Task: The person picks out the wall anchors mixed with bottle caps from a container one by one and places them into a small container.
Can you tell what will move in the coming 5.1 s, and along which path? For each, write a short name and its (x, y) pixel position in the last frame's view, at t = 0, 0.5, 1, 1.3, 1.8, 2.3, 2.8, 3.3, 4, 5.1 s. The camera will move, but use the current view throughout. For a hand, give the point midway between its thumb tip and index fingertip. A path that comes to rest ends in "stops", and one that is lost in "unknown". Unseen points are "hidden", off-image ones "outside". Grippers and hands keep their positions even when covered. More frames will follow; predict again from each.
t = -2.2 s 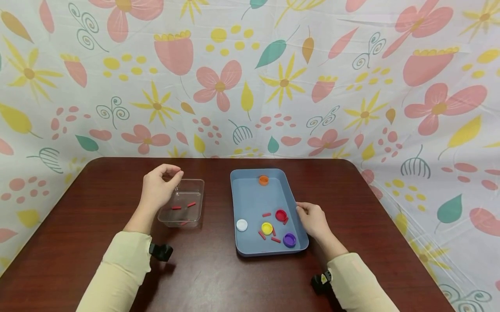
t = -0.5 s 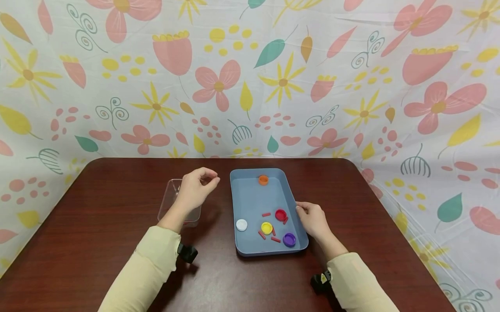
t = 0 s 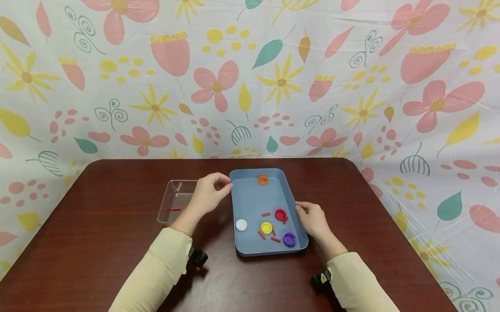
red wall anchor: (266, 214) (266, 214) (266, 214) (266, 214) (266, 214) (266, 214) (267, 216) (265, 212) (264, 215) (259, 203)
left hand: (239, 184) (252, 191) (261, 198) (266, 202) (274, 209) (275, 213) (273, 216) (271, 213) (272, 217) (270, 206)

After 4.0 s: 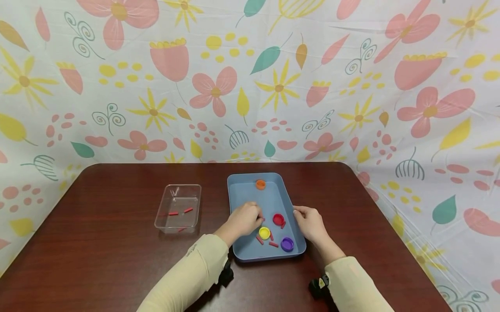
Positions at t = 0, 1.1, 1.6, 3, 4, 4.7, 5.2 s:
red wall anchor: (263, 218) (257, 207) (246, 200) (202, 187) (189, 186) hidden hidden
left hand: (270, 220) (268, 209) (257, 203) (211, 190) (199, 188) (221, 193) (236, 200)

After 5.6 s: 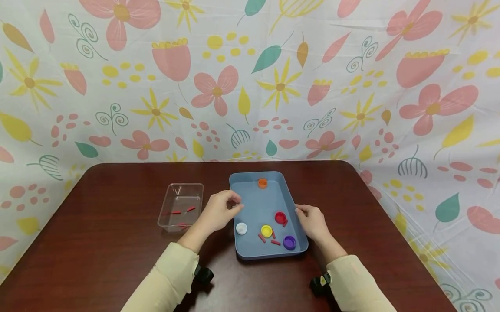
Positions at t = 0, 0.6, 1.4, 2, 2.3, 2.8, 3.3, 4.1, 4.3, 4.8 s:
red wall anchor: (262, 237) (262, 237) (262, 237) (262, 239) (263, 239) (263, 240) (264, 238) (264, 231) (263, 227) (260, 221)
left hand: (250, 204) (264, 214) (271, 233) (268, 237) (270, 235) (270, 237) (272, 239) (271, 231) (271, 229) (270, 224)

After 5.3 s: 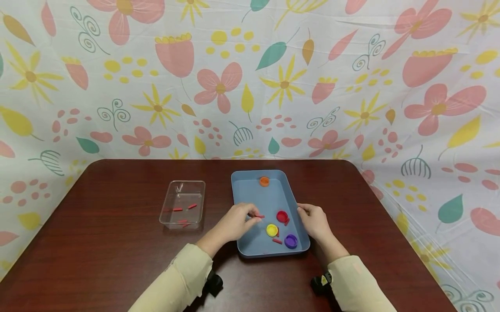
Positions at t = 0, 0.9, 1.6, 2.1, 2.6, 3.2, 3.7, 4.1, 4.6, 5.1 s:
red wall anchor: (259, 216) (244, 204) (230, 197) (214, 188) (197, 184) (194, 199) stops
left hand: (269, 219) (252, 208) (237, 199) (222, 191) (205, 186) (195, 186) (209, 188) (222, 190) (239, 196) (252, 202)

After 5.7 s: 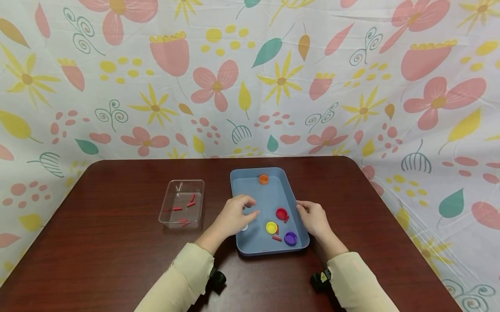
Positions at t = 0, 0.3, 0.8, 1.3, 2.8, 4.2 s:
red wall anchor: (278, 230) (278, 230) (278, 230) (278, 229) (277, 222) (256, 201)
left hand: (266, 209) (274, 214) (285, 223) (287, 229) (286, 224) (266, 204)

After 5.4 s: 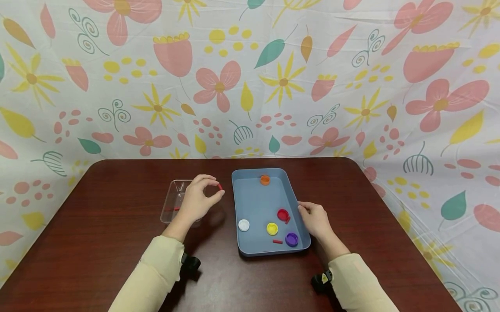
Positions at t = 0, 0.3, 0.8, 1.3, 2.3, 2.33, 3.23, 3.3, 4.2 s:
red wall anchor: (220, 186) (210, 184) (194, 182) (194, 197) stops
left hand: (230, 189) (220, 186) (203, 183) (200, 182) (216, 186) (217, 187) (238, 192) (239, 192) (266, 206)

